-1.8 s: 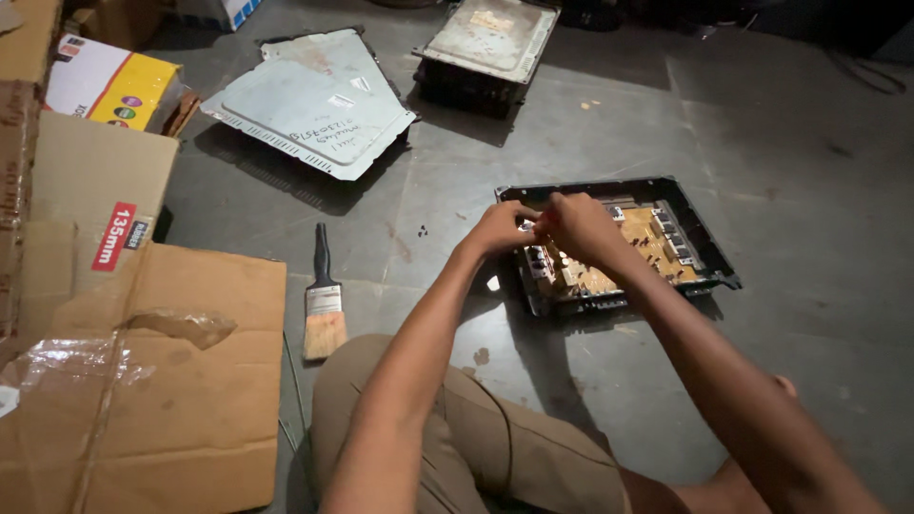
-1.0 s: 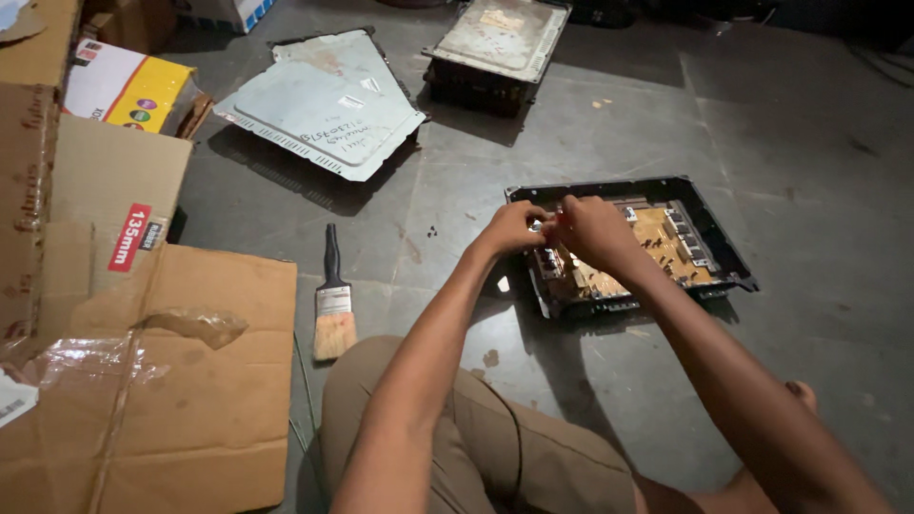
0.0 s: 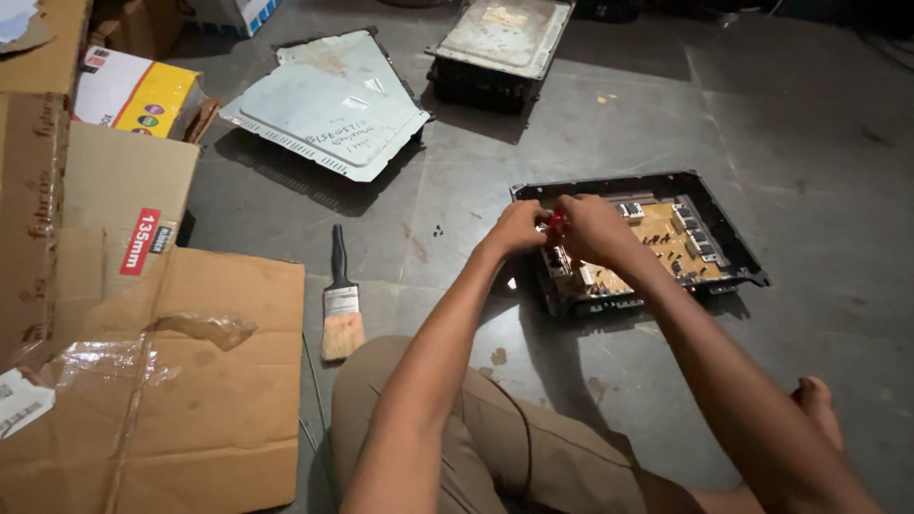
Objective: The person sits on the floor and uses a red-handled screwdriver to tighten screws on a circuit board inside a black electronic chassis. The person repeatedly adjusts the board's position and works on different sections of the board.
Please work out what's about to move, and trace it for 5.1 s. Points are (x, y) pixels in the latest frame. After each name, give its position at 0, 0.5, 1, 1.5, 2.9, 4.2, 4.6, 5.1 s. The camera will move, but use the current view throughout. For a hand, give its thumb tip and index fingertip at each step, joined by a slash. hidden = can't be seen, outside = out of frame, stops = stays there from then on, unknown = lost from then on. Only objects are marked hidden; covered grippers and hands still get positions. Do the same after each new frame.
black chassis with circuit board: (637, 244) (637, 244) (644, 244) (635, 245) (640, 242) (660, 284) stops
red-handled screwdriver: (557, 224) (556, 218) (561, 223) (533, 222) (644, 234) (709, 259) (709, 260) (666, 203)
left hand: (550, 237)/(550, 221) (552, 236)/(548, 222) (525, 202)/(527, 196) (494, 194)/(493, 190) (526, 211)/(508, 185) (568, 261)/(542, 290) (562, 245)/(539, 269) (561, 244)/(538, 255)
right hand: (547, 225)/(557, 214) (559, 222)/(562, 213) (552, 224)/(560, 225) (528, 207)/(537, 204) (642, 228)/(660, 229) (717, 256)/(719, 252) (711, 255)/(713, 251) (658, 198)/(670, 198)

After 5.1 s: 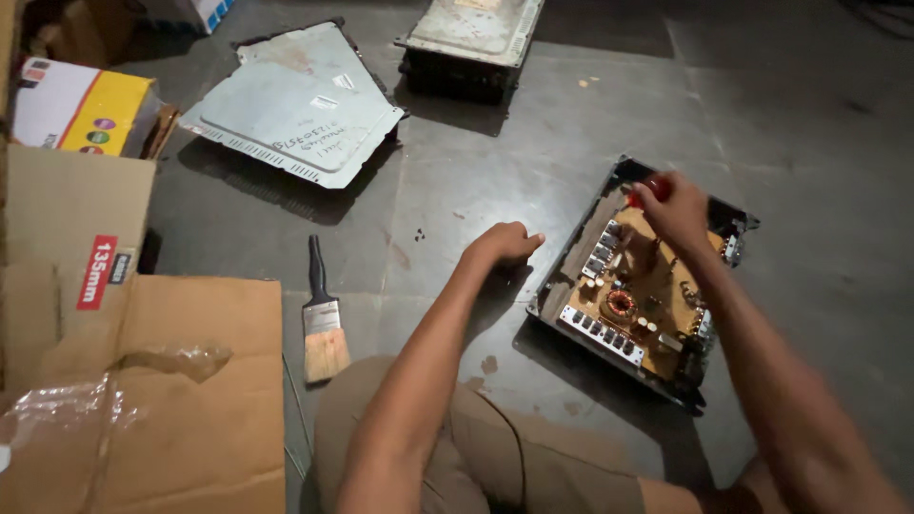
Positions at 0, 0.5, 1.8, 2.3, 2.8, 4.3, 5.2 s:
black chassis with circuit board: (646, 283) (646, 283) (646, 283) (646, 283) (645, 274) (634, 225) (631, 221)
red-handled screwdriver: (647, 191) (632, 167) hidden hidden hidden (592, 246) (592, 234)
left hand: (543, 239)/(521, 252) (542, 240)/(523, 251) (540, 241)/(521, 250) (542, 242)/(522, 252) (545, 262)/(524, 281) (550, 239)/(550, 241) (548, 256)/(546, 244)
right hand: (639, 186)/(651, 185) (623, 169)/(634, 167) (615, 197)/(623, 182) (618, 204)/(633, 185) (688, 296)/(705, 291) (563, 235)/(563, 228) (586, 234)/(598, 216)

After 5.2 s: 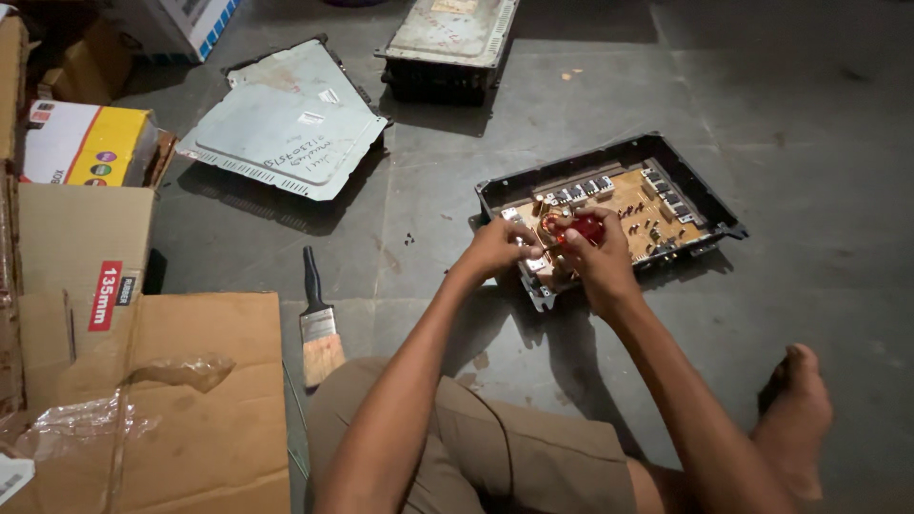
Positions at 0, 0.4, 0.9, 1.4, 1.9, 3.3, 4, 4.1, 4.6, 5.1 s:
red-handled screwdriver: (574, 233) (571, 226) (573, 220) (576, 218) (582, 215) (585, 213) (588, 211) (588, 211) (561, 228) (553, 239)
left hand: (537, 257)/(535, 244) (539, 254)/(538, 242) (541, 249)/(544, 241) (551, 252)/(555, 245) (556, 252)/(559, 248) (555, 244)/(556, 247) (556, 247)/(556, 250) (557, 250)/(555, 252) (526, 258)/(538, 248) (524, 262)/(524, 251)
right hand: (568, 233)/(579, 215) (564, 236)/(571, 198) (569, 233)/(574, 189) (574, 226)/(585, 193) (582, 219)/(596, 190) (582, 218)/(598, 192) (581, 217)/(599, 193) (580, 218)/(597, 194) (559, 238)/(575, 212) (551, 248)/(560, 224)

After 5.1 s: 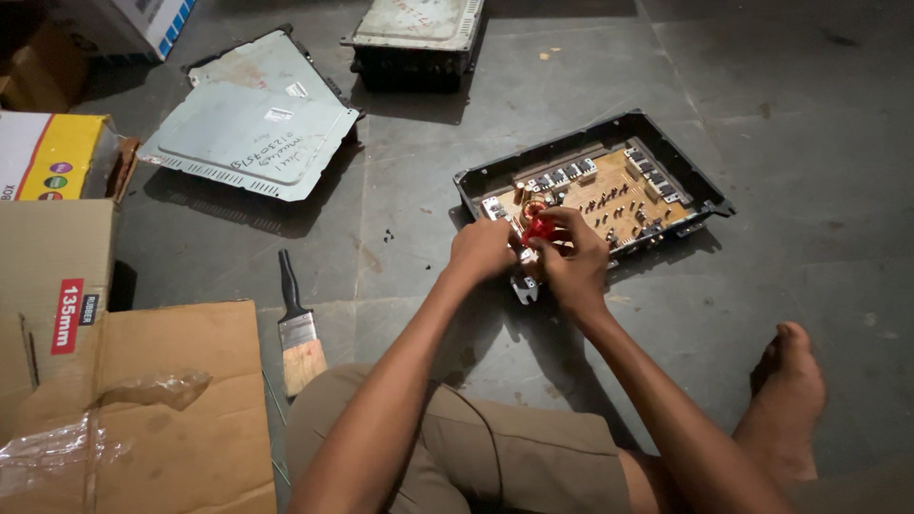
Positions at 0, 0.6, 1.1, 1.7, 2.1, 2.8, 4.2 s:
left hand: (507, 255)/(507, 243) (505, 255)/(516, 246) (506, 240)/(506, 218) (511, 244)/(522, 225) (511, 245)/(518, 232) (514, 256)/(514, 241) (530, 252)/(511, 242)
right hand: (533, 240)/(540, 215) (534, 243)/(533, 215) (539, 240)/(525, 210) (535, 237)/(532, 215) (531, 236)/(528, 219) (528, 238)/(525, 220) (739, 175)/(727, 161)

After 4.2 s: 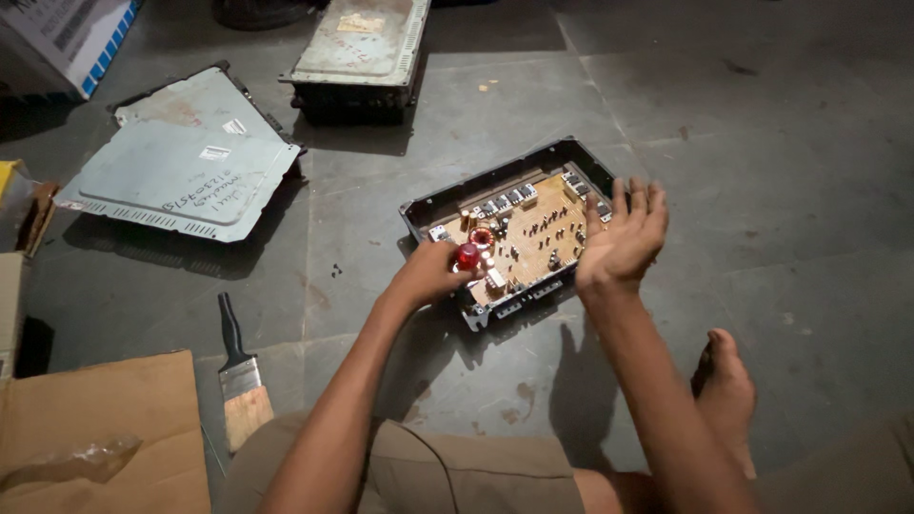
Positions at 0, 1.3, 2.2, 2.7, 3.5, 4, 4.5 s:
left hand: (480, 277)/(461, 268) (461, 273)/(460, 260) stops
right hand: (661, 194)/(652, 180) (459, 264)/(456, 251) (461, 258)/(461, 245) (463, 258)/(463, 241) (470, 265)/(461, 245) (462, 262)/(458, 234) (450, 255)/(476, 253)

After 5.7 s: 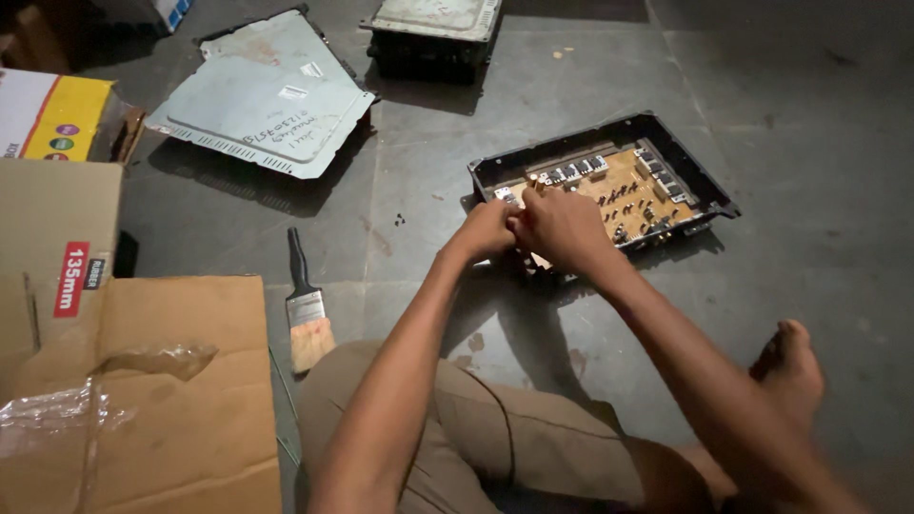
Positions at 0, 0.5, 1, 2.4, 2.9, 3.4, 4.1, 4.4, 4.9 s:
red-handled screwdriver: (521, 220) (518, 222) hidden hidden hidden hidden hidden hidden (557, 191)
left hand: (510, 235)/(525, 223) (521, 233)/(515, 223) (509, 236)/(515, 224) (478, 206)/(470, 196) (482, 211)/(473, 199) (487, 203)/(477, 196) (462, 187)/(470, 180) (463, 190)/(467, 176) (458, 194)/(457, 179)
right hand: (514, 221)/(534, 208) (534, 247)/(531, 218) (515, 231)/(525, 206) (541, 239)/(537, 230) (534, 247)/(536, 226) (538, 246)/(538, 241) (527, 251)/(533, 231) (528, 248)/(538, 237) (550, 168)/(556, 173)

